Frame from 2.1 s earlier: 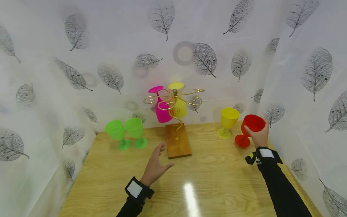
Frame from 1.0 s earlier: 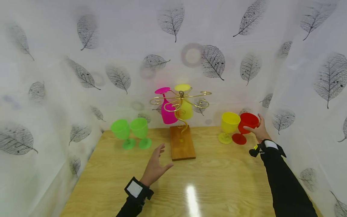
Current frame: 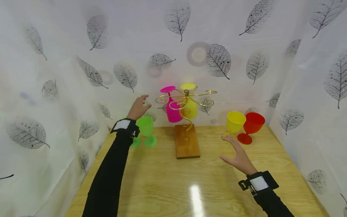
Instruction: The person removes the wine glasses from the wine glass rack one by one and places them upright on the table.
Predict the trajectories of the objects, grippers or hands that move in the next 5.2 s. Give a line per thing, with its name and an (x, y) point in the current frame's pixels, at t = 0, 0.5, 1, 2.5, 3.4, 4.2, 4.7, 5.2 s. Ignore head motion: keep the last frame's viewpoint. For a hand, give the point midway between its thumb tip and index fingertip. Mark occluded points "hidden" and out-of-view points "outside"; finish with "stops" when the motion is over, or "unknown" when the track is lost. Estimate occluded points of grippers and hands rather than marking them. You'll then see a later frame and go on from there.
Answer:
pink plastic wine glass: (173, 108) (173, 109) (174, 109) (157, 116) (195, 152) (214, 145) (203, 152) (171, 147)
left hand: (150, 100) (165, 86) (168, 90) (151, 99) (179, 142) (193, 160) (196, 147) (173, 143)
right hand: (221, 148) (225, 156) (228, 157) (223, 156) (220, 149) unknown

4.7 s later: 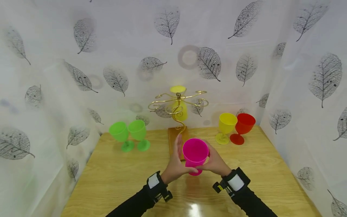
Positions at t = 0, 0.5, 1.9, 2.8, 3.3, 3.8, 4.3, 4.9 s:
pink plastic wine glass: (195, 155) (164, 150) (125, 147) (124, 144) stops
yellow plastic wine glass: (179, 108) (179, 108) (179, 108) (179, 108) (182, 110) (183, 103) (182, 103) (179, 94)
left hand: (188, 150) (165, 146) (127, 142) (175, 170) (175, 172) (175, 175) (173, 170) (174, 173)
right hand: (194, 153) (193, 155) (220, 143) (175, 92) (171, 94) (176, 86) (176, 83) (178, 75)

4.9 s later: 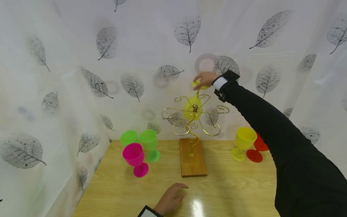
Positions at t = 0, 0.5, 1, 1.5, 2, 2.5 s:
yellow plastic wine glass: (194, 104) (221, 109) (234, 123) (221, 148) (202, 159) (207, 167)
left hand: (187, 191) (186, 191) (190, 181) (199, 168) (208, 160) (211, 167)
right hand: (194, 85) (218, 90) (238, 103) (246, 139) (213, 172) (220, 161)

